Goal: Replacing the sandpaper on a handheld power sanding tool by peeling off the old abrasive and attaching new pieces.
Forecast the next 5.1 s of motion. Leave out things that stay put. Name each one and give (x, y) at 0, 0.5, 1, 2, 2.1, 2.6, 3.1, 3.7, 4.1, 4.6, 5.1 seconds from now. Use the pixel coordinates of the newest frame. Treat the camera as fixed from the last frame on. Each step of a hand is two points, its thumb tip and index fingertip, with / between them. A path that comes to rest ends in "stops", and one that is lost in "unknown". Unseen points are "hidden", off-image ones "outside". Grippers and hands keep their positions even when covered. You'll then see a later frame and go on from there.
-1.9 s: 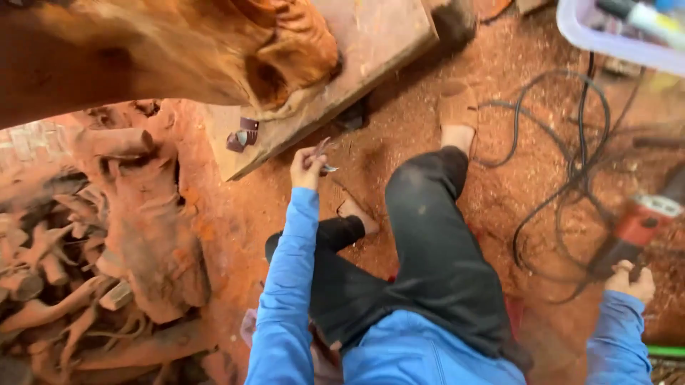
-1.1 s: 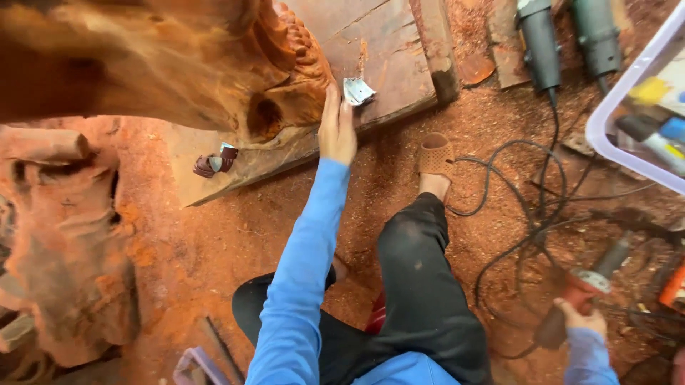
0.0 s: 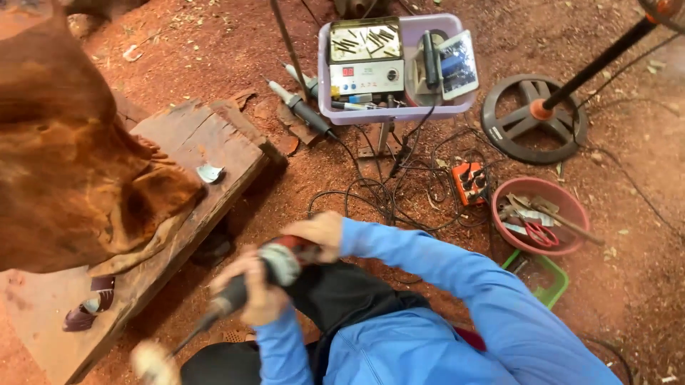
red and black power sander: (273, 267) (225, 342) (246, 338) hidden hidden hidden (244, 345) (271, 322) hidden hidden hidden
worn round sanding disc: (153, 364) (203, 363) (244, 363) (249, 346) (247, 345) (280, 336) (214, 334) (252, 355) (272, 338) (246, 325) (238, 324)
small metal wrench: hidden (320, 270) (320, 283) (266, 339) (265, 337) (270, 330) (276, 219) (280, 158) (243, 145) (233, 154) (233, 154)
left hand: (253, 263)/(242, 272) (205, 344)/(193, 357) (278, 353)/(210, 336) (269, 345)/(244, 326) (266, 343)/(247, 328) (295, 356)/(285, 309) (241, 321)/(202, 308) (256, 343)/(256, 325) (267, 325)/(258, 317) (266, 317)/(267, 313) (260, 316)/(255, 320)
right hand: (300, 259)/(282, 232) (331, 277)/(321, 267) (343, 290)/(331, 277) (298, 338)/(279, 337) (300, 333)/(277, 334) (275, 300)/(253, 305) (207, 329)/(226, 321) (282, 165)/(289, 160) (256, 148)/(254, 142) (232, 345)/(228, 328) (225, 332)/(230, 326)

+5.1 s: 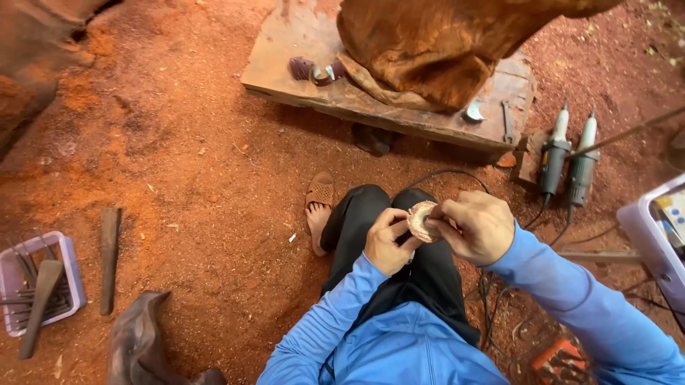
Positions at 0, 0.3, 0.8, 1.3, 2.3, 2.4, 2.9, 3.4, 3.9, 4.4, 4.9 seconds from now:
red and black power sander: hidden (409, 250) (397, 248) (396, 250) (396, 251) (395, 252) (397, 255) (398, 260) (399, 253) (400, 247) (400, 247)
worn round sanding disc: (424, 221) (423, 218) (421, 220) (417, 223) (420, 223) (420, 224) (425, 225) (424, 232) (448, 226) (489, 280) (317, 257)
left hand: (425, 233)/(417, 230) (426, 233)/(419, 227) (393, 206)/(412, 198) (405, 212)/(416, 203) (399, 210)/(417, 199) (399, 211)/(417, 200) (419, 219)/(424, 203) (430, 225)/(430, 207) (459, 214)/(468, 195) (499, 279)/(498, 283) (307, 255)/(306, 255)
right hand: (432, 220)/(439, 223) (429, 220)/(438, 221) (428, 218)/(433, 220) (423, 225)/(426, 217) (429, 224)/(431, 217) (430, 223)/(428, 223) (462, 234)/(445, 218) (425, 231)/(430, 236) (448, 231)/(453, 232) (505, 294)/(468, 255) (461, 293)/(449, 294)

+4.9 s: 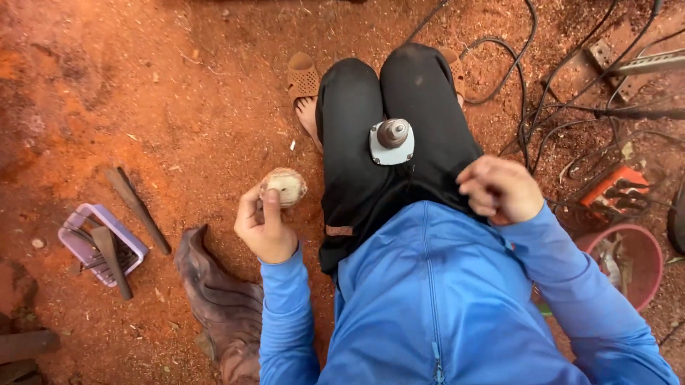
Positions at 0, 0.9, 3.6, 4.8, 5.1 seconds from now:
worn round sanding disc: (284, 188) (381, 292) hidden hidden hidden
bunch of maroon sandpaper strips with blue-white backing: hidden hidden outside (370, 111) (365, 96)
left hand: (270, 190)/(270, 189) (386, 284)/(385, 288) outside (362, 110)/(364, 108) (369, 96)/(360, 104)
right hand: (478, 173)/(463, 177) (432, 212)/(404, 206) (484, 84)/(478, 74) (420, 162)/(419, 158) (412, 153)/(411, 149)

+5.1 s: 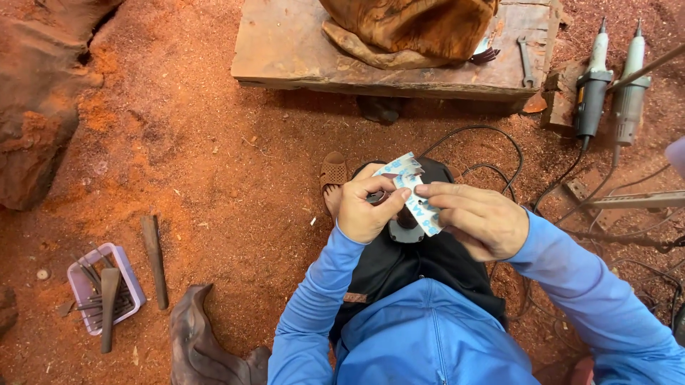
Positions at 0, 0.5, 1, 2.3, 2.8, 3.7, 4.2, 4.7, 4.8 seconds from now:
bunch of maroon sandpaper strips with blue-white backing: (409, 188) (386, 170) (383, 122) (416, 204) (420, 205) (418, 193) (419, 194) (421, 204) (424, 205)
left hand: (408, 190)/(400, 194) (388, 179)/(395, 181) (371, 110)/(385, 98) (407, 220)/(390, 208) (364, 183)/(373, 171) (361, 155)/(358, 167) (425, 209)/(410, 205) (412, 221)/(421, 188) (411, 221)/(420, 186)
right hand: (439, 228)/(438, 226) (463, 235)/(447, 220) (404, 143)/(404, 131) (450, 221)/(431, 221) (470, 222)/(439, 219) (470, 146)/(481, 142) (449, 208)/(452, 196) (484, 218)/(488, 210) (477, 236)/(477, 227)

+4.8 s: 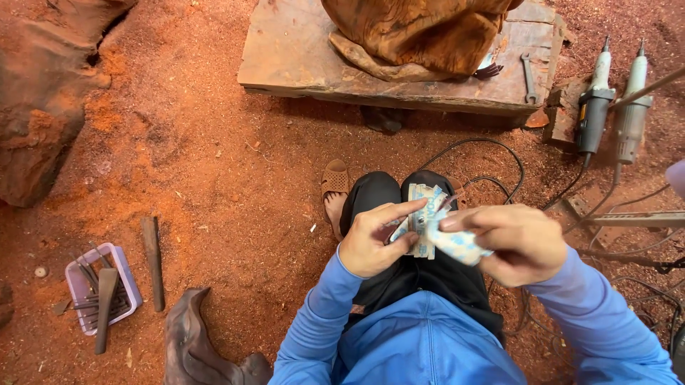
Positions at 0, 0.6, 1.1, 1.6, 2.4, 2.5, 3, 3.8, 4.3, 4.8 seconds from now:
left hand: (412, 236)/(422, 203) (416, 236)/(405, 199) (416, 233)/(413, 214) (418, 233)/(416, 211) (424, 232)/(418, 206) (424, 233)/(418, 206) (425, 227)/(420, 201) (416, 234)/(427, 202) (425, 227)/(424, 195) (425, 229)/(427, 193)
right hand: (478, 257)/(479, 247) (444, 242)/(449, 237) (452, 243)/(444, 239) (434, 255)/(427, 251) (459, 244)/(445, 236) (458, 244)/(445, 236) (455, 213)/(456, 193) (471, 265)/(445, 260) (454, 220)/(450, 223) (454, 220)/(452, 228)

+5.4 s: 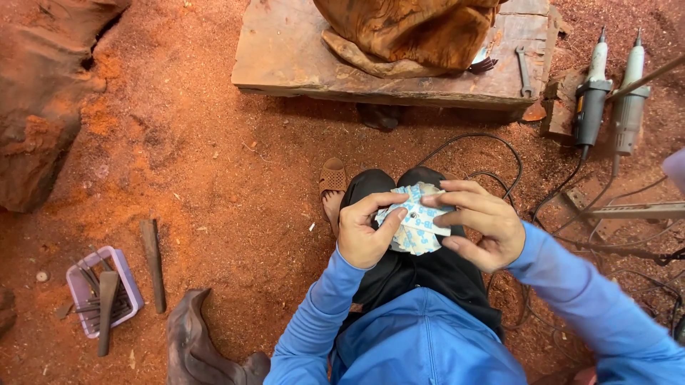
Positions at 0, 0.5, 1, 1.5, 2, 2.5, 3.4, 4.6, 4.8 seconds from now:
bunch of maroon sandpaper strips with blue-white backing: (413, 217) (415, 218) (413, 217) (415, 218) (420, 217) (412, 215) (418, 216) (419, 213) (426, 210)
single maroon sandpaper strip with a hole: hidden hidden hidden hidden hidden hidden hidden (524, 38) (489, 89)
left hand: (404, 209)/(406, 193) (405, 208)/(403, 189) (403, 209)/(399, 193) (408, 214)/(402, 192) (413, 213)/(406, 192) (404, 210)/(397, 189) (429, 232)/(410, 215) (424, 226)/(406, 208) (429, 223)/(417, 197)
right hand: (443, 235)/(435, 226) (429, 223)/(418, 191) (429, 224)/(416, 193) (425, 246)/(419, 188) (429, 224)/(421, 191) (431, 224)/(410, 202) (472, 214)/(457, 163) (524, 45)/(529, 39) (502, 102)/(499, 90)

